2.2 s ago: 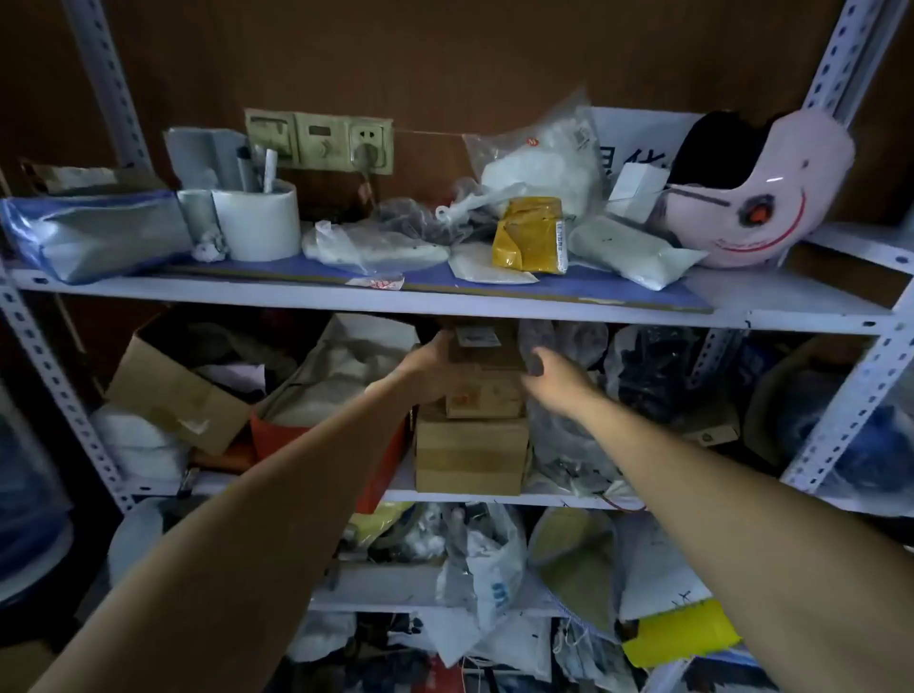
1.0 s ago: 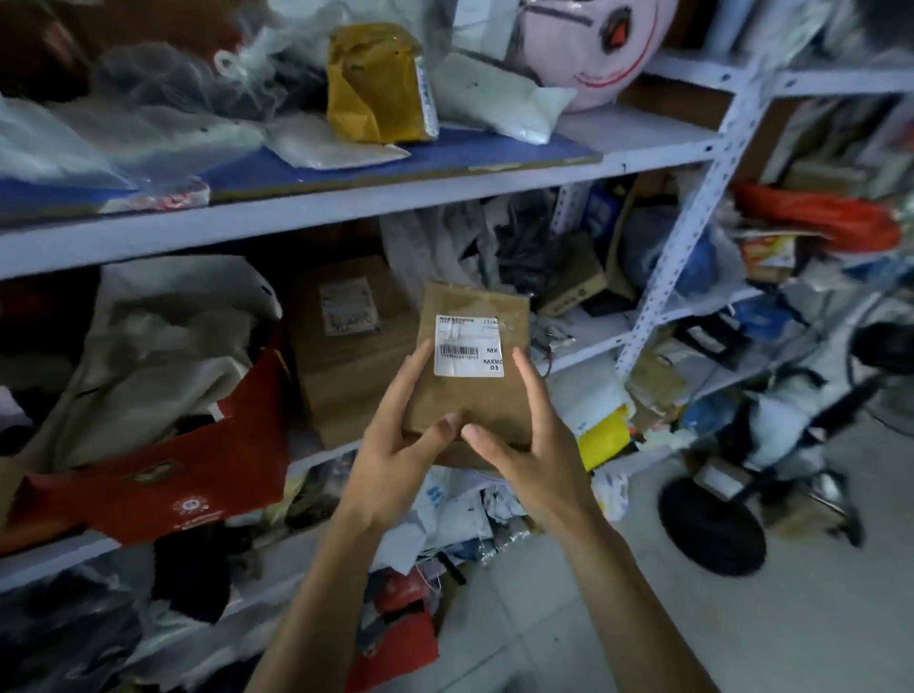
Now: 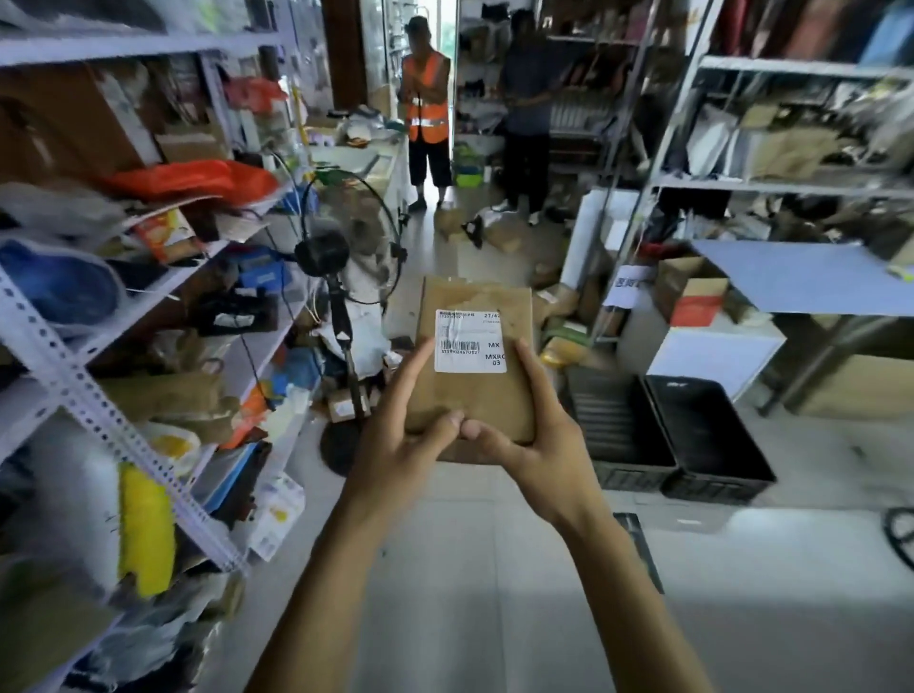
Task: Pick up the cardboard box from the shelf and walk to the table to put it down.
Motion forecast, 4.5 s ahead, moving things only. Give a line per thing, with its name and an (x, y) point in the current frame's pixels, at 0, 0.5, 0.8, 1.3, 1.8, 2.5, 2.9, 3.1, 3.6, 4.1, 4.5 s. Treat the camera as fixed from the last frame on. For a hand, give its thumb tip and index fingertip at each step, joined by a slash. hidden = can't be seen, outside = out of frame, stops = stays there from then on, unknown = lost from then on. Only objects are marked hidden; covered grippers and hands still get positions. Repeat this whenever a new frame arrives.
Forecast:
small sealed cardboard box with white label: (473, 369) (637, 345) (702, 318) (880, 356) outside outside outside outside outside outside outside
left hand: (455, 412)/(440, 336) (612, 371)/(617, 320) (669, 337)/(690, 299) (843, 364)/(870, 337) outside outside outside outside outside outside outside
right hand: (465, 426)/(516, 339) (620, 381)/(675, 342) (674, 342)/(741, 320) (841, 369)/outside outside outside outside outside outside outside outside

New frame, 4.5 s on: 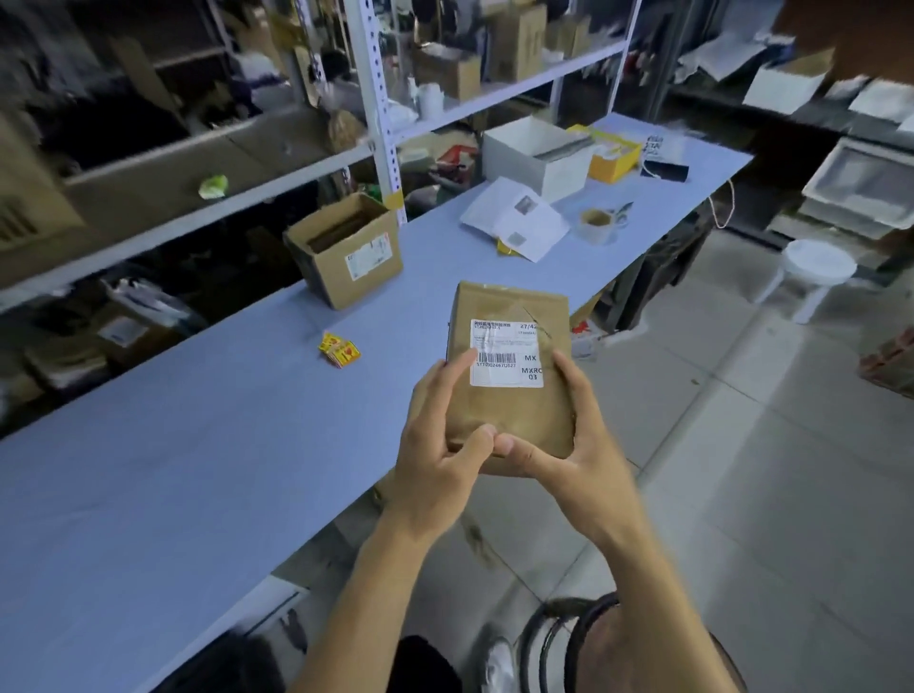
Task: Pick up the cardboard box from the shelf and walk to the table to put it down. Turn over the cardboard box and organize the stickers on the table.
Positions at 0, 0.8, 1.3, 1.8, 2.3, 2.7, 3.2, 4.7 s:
small sealed cardboard box with white label: (508, 376) (426, 219) (360, 272) (340, 373) (347, 394) (339, 395) (332, 402) (266, 403)
left hand: (485, 425)/(479, 349) (412, 241)/(400, 198) (373, 284)/(335, 259) (356, 389)/(319, 372) (367, 416)/(320, 409) (376, 414)/(355, 398) (361, 428)/(296, 414) (357, 366)/(314, 351)
right hand: (493, 439)/(554, 347) (415, 237)/(449, 187) (381, 284)/(368, 238) (357, 389)/(345, 347) (375, 404)/(363, 368) (376, 403)/(364, 372) (363, 407)/(352, 375) (355, 350)/(356, 332)

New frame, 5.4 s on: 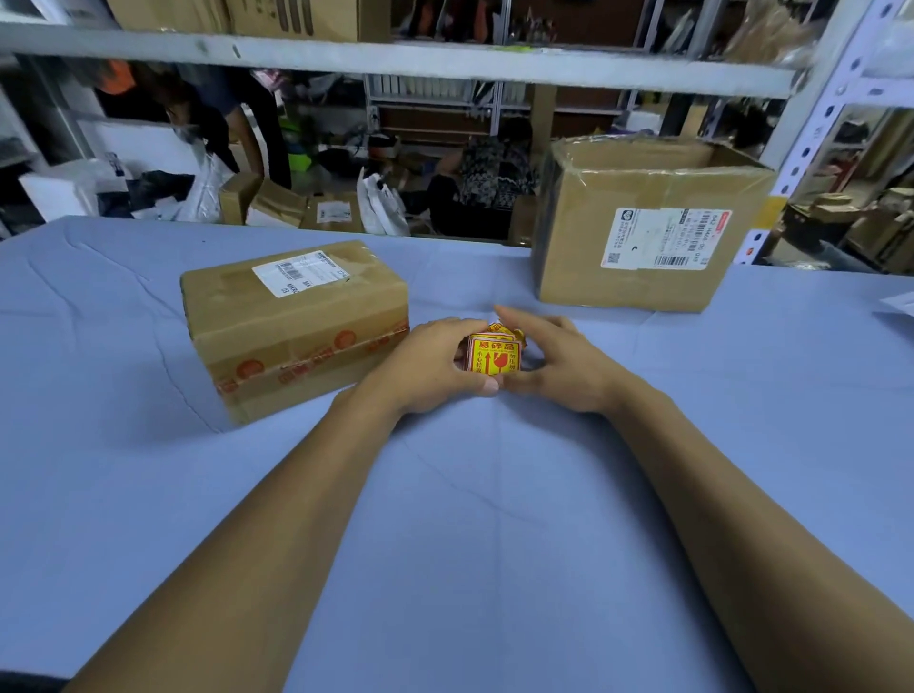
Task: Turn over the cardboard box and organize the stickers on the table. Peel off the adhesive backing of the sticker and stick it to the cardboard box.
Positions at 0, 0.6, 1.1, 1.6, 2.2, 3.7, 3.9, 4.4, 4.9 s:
stack of yellow fragile stickers: (494, 351) (499, 354) (495, 352) (510, 375) (511, 381) (513, 382) (503, 394) stops
single yellow fragile sticker: hidden hidden hidden hidden hidden (513, 373) (513, 364) (451, 508) (466, 485)
left hand: (497, 386)/(494, 327) (491, 373)/(467, 331) (486, 372)/(468, 348) (502, 399)/(501, 364) (502, 395)/(504, 352) (501, 385)/(502, 348) (495, 365)/(497, 367) (442, 478)/(430, 484) (463, 511)/(464, 496)
right hand: (495, 376)/(497, 307) (509, 367)/(522, 317) (496, 375)/(514, 322) (512, 396)/(511, 361) (516, 390)/(522, 365) (514, 394)/(520, 359) (522, 380)/(535, 379) (475, 481)/(479, 502) (476, 504)/(472, 512)

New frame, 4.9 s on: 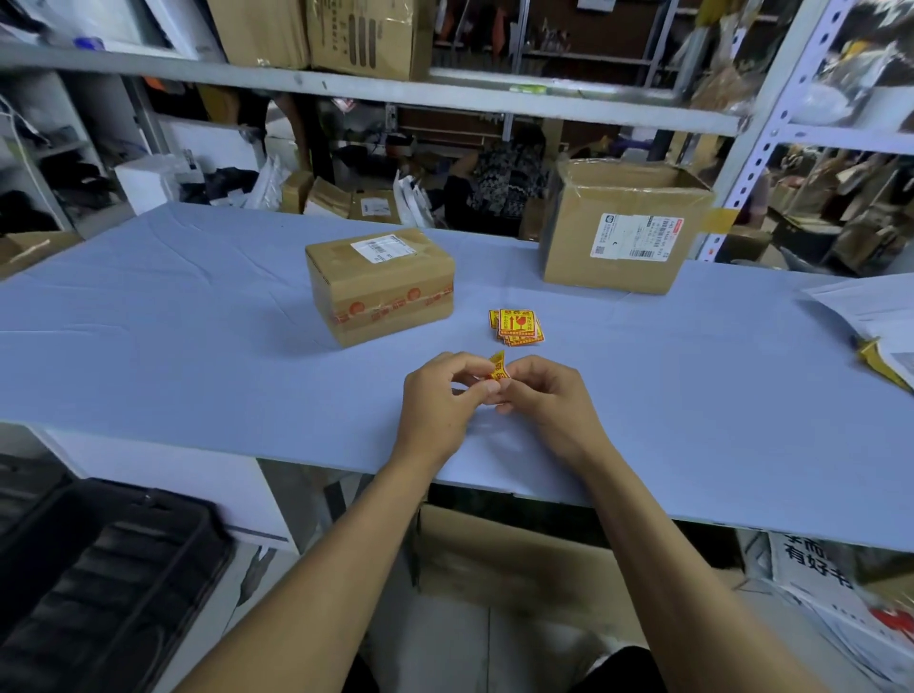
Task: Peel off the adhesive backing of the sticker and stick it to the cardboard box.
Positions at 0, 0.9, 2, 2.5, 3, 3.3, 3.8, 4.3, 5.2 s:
single yellow fragile sticker: (497, 369) (495, 372) (482, 367) (485, 386) (485, 369) (495, 376) (497, 378) (497, 382) (486, 389)
left hand: (495, 381)/(497, 370) (488, 388)/(489, 393) (490, 373)/(469, 336) (495, 390)/(491, 352) (495, 380)/(464, 357) (490, 381)/(495, 374) (489, 380)/(489, 383) (490, 381)/(492, 383) (479, 373)/(483, 383)

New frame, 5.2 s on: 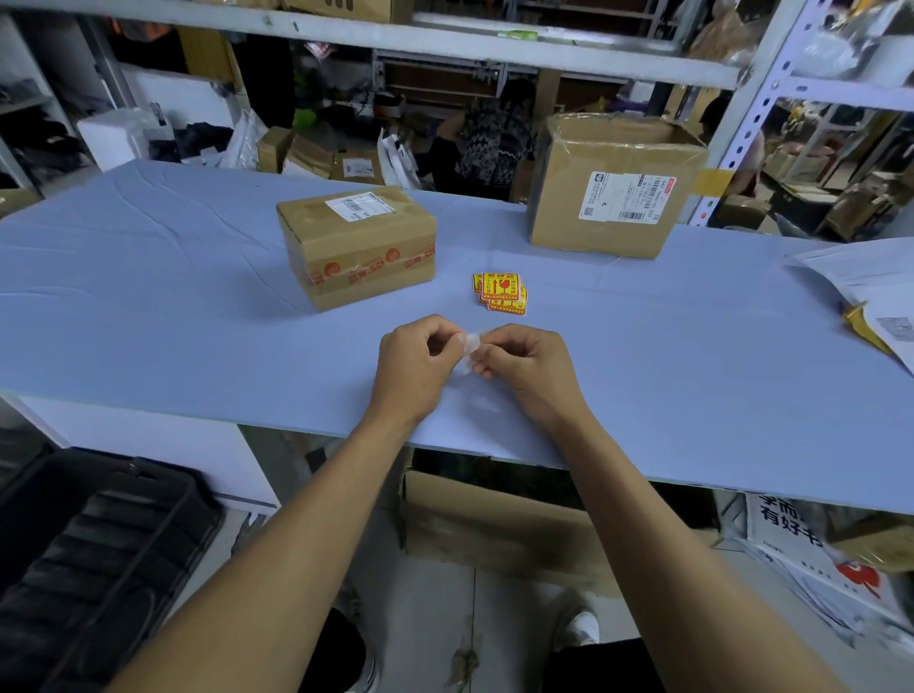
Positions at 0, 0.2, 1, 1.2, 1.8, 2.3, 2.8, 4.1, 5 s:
single yellow fragile sticker: (466, 353) (464, 349) (473, 336) (473, 335) (467, 340) (404, 241) (395, 255) (395, 265) (395, 264)
white sticker backing paper: (473, 347) (477, 342) (502, 325) (495, 327) (491, 318) stops
left hand: (458, 336)/(462, 346) (449, 334)/(455, 344) (440, 330)/(451, 331) (441, 337)/(456, 332) (444, 326)/(440, 314) (388, 218)/(390, 222) (377, 237)/(379, 238) (380, 250)/(361, 261) (382, 246)/(363, 220)
right hand: (483, 352)/(476, 360) (493, 352)/(482, 358) (508, 346)/(499, 362) (497, 332)/(485, 353) (485, 332)/(484, 340) (421, 243)/(420, 244) (410, 249)/(407, 257) (409, 257)/(413, 276) (404, 244)/(405, 227)

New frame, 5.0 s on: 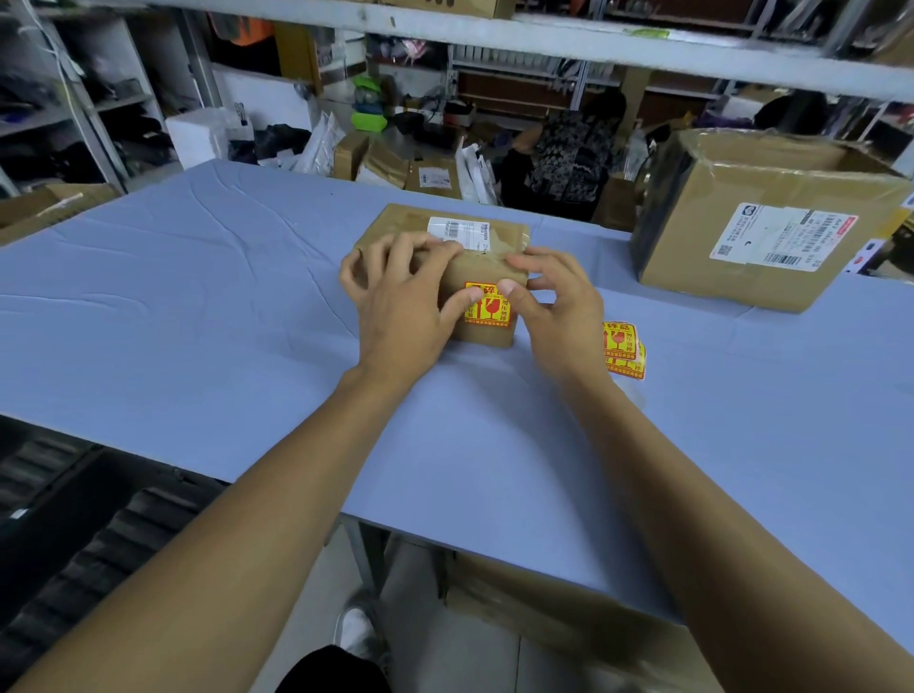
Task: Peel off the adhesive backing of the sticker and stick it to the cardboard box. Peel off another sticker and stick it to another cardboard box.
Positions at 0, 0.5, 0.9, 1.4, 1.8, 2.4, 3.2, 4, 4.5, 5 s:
small sealed cardboard box with white label: (443, 272) (443, 273) (444, 271) (444, 273) (442, 272) (438, 283) (441, 318) stops
single yellow fragile sticker: (488, 304) (488, 303) (490, 302) (489, 302) (489, 302) (489, 316) (502, 348) stops
white sticker backing paper: (628, 391) (628, 391) (628, 391) (628, 391) (628, 391) (628, 391) (624, 411) outside outside outside
left hand: (480, 284)/(457, 250) (480, 303)/(454, 246) (481, 300)/(418, 220) (487, 305)/(418, 235) (484, 304)/(415, 237) (480, 323)/(407, 247) (624, 429)/(608, 376) (730, 626)/(773, 618) (776, 646)/(831, 651) (865, 474)/(874, 468)
right hand: (505, 283)/(507, 262) (494, 302)/(506, 262) (486, 324)/(505, 266) (487, 306)/(505, 266) (489, 303)/(504, 259) (494, 319)/(505, 277) (647, 418)/(631, 401) (778, 628)/(767, 630) (830, 659)/(820, 667) outside

